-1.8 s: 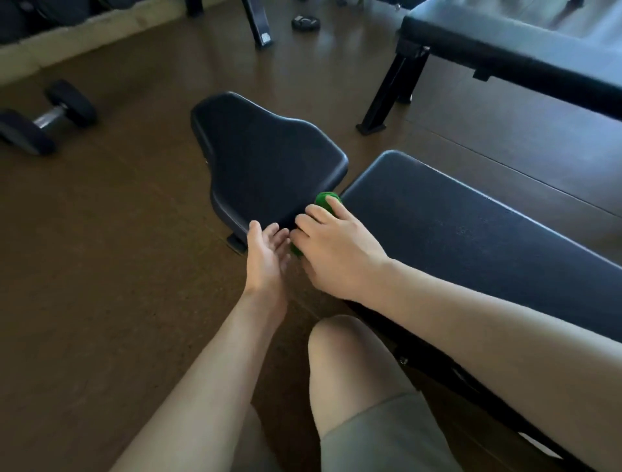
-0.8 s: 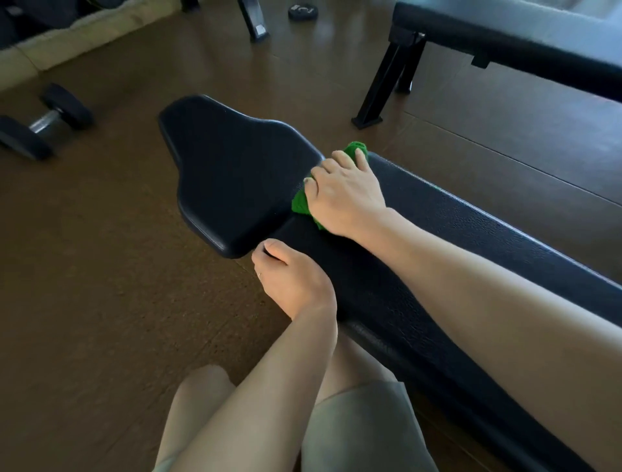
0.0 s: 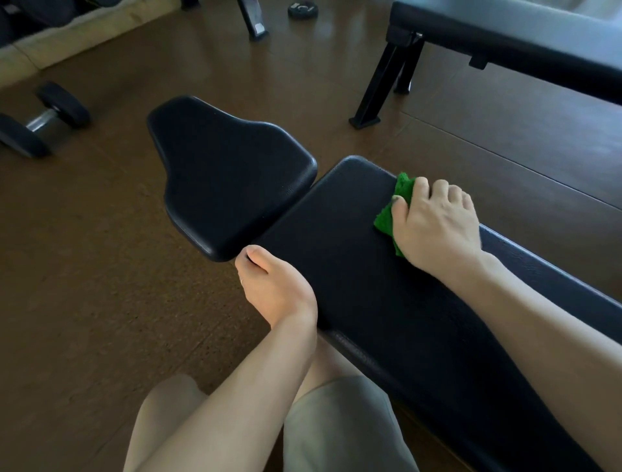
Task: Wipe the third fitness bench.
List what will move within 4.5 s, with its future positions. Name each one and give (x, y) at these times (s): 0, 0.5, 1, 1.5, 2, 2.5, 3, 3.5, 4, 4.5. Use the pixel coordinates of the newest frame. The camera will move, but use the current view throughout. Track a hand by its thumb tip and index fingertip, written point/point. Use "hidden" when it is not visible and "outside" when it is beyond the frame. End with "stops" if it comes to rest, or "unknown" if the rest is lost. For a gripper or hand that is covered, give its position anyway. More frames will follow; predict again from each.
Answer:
green cleaning cloth: (398, 212) (374, 215) (282, 204) (274, 251) (235, 204) (214, 180) (199, 201) (204, 206) (225, 211) (251, 221)
left hand: (249, 251)/(259, 244) (246, 250)/(253, 242) (240, 249)/(245, 241) (161, 210)/(174, 213) (168, 178)/(175, 182) (167, 174)/(179, 173) (169, 171)/(183, 174) (176, 161)/(191, 172) stops
right hand: (401, 198)/(425, 194) (366, 221)/(372, 192) (257, 201)/(277, 215) (288, 313)/(256, 284) (234, 174)/(227, 171) (191, 178)/(221, 154) (177, 203)/(206, 179) (188, 199)/(217, 177) (216, 198)/(250, 184) (250, 209)/(284, 206)

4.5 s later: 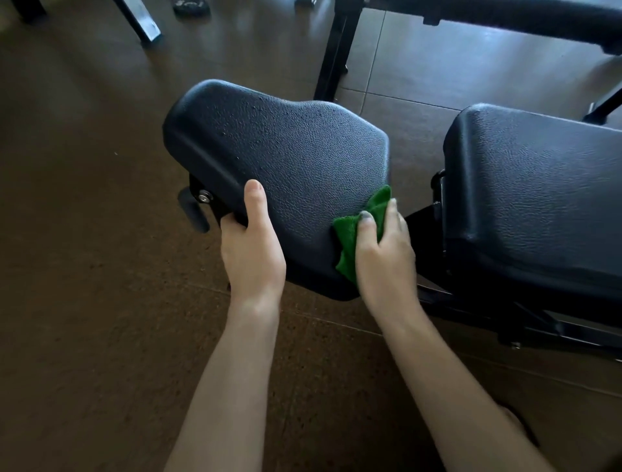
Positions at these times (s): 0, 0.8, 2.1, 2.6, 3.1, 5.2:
green cleaning cloth: (360, 230) (361, 182) (228, 157) (226, 110) (268, 162) (352, 132)
left hand: (250, 181)/(253, 196) (250, 181)/(251, 197) (229, 234)/(254, 214) (215, 221)/(254, 209) (232, 209)/(269, 184) (233, 195)/(249, 194)
right hand: (367, 212)/(395, 196) (370, 165)/(395, 159) (230, 203)/(204, 141) (211, 72)/(227, 87) (246, 175)/(261, 128) (352, 116)/(368, 122)

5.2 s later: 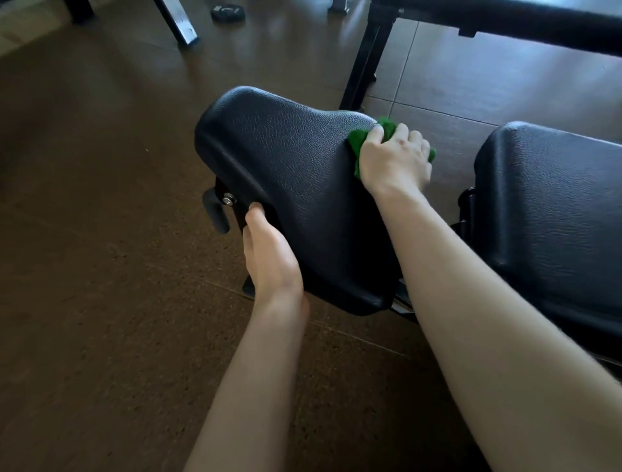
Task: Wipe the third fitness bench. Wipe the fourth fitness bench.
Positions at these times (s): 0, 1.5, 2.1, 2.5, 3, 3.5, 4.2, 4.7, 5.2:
green cleaning cloth: (379, 144) (355, 328) hidden hidden hidden outside outside outside outside
left hand: (258, 201)/(272, 199) (284, 312)/(310, 313) unknown
right hand: (381, 128)/(397, 135) (385, 291)/(342, 307) unknown

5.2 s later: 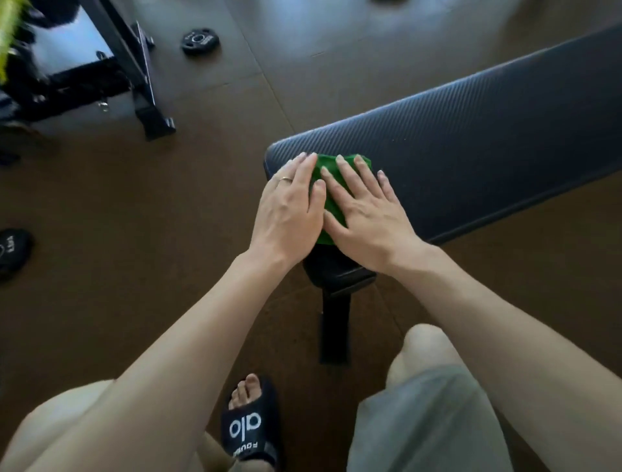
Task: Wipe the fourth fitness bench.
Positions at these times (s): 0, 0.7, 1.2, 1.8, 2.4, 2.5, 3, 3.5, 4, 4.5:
green cleaning cloth: (333, 193) (348, 227) (331, 194) (314, 179) (287, 157) (292, 183) (289, 168) (349, 231) (390, 233) (361, 253)
left hand: (316, 179)/(309, 154) (358, 230)/(350, 189) (352, 192)/(324, 158) (320, 178)/(300, 152) (280, 151)/(258, 139) (288, 180)/(260, 164) (283, 163)/(256, 152) (355, 227)/(342, 197) (405, 250)/(396, 199) (350, 279)/(360, 226)
right hand: (320, 204)/(325, 164) (383, 181)/(386, 155) (386, 176)/(385, 155) (384, 179)/(387, 155) (380, 177)/(385, 155) (381, 178)/(386, 156) (380, 177)/(386, 156) (387, 173)/(387, 155) (456, 169)/(456, 148) (460, 172)/(456, 148)

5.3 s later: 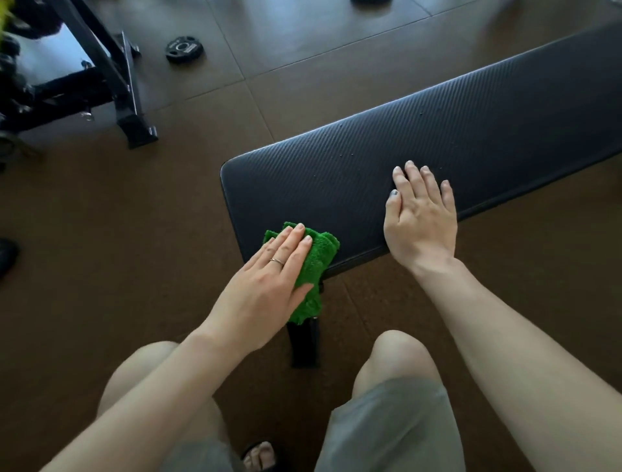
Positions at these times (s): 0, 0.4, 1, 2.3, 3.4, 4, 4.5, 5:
green cleaning cloth: (304, 267) (334, 185) (339, 172) (294, 159) (375, 225) (424, 210) (438, 169) (435, 149)
left hand: (305, 285)/(303, 237) (345, 177)/(334, 146) (346, 164)/(339, 136) (290, 146)/(275, 145) (387, 230)/(386, 192) (436, 208)/(418, 178) (453, 161)/(424, 138) (447, 135)/(422, 114)
right hand: (398, 192)/(399, 167) (397, 192)/(400, 166) (399, 192)/(402, 167) (396, 191)/(400, 168) (444, 190)/(450, 169) (488, 135)/(489, 115) (491, 132)/(484, 113) (494, 129)/(484, 112)

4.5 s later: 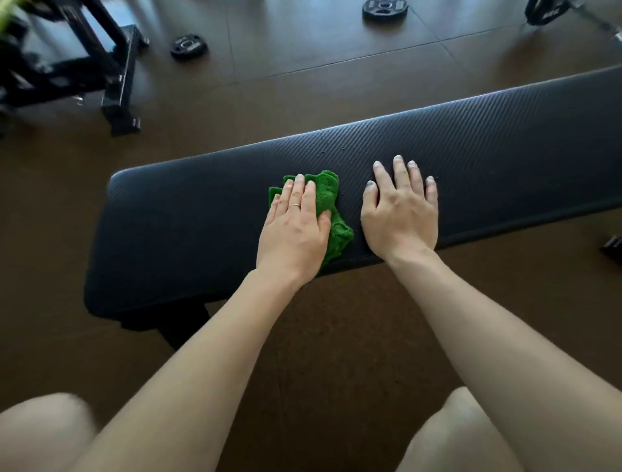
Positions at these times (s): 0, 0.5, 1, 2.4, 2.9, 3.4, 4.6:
green cleaning cloth: (314, 214) (327, 191) (318, 200) (349, 224) (342, 253) (362, 248) (381, 222)
left hand: (325, 209)/(308, 179) (335, 180)/(321, 152) (324, 190)/(320, 158) (359, 227)/(361, 190) (344, 271)/(350, 228) (354, 266)/(364, 223) (390, 217)/(386, 181)
right hand: (374, 184)/(382, 162) (377, 181)/(383, 160) (382, 182)/(386, 164) (433, 176)/(442, 164) (435, 187)/(443, 170) (466, 194)/(466, 178) (459, 202)/(471, 177)

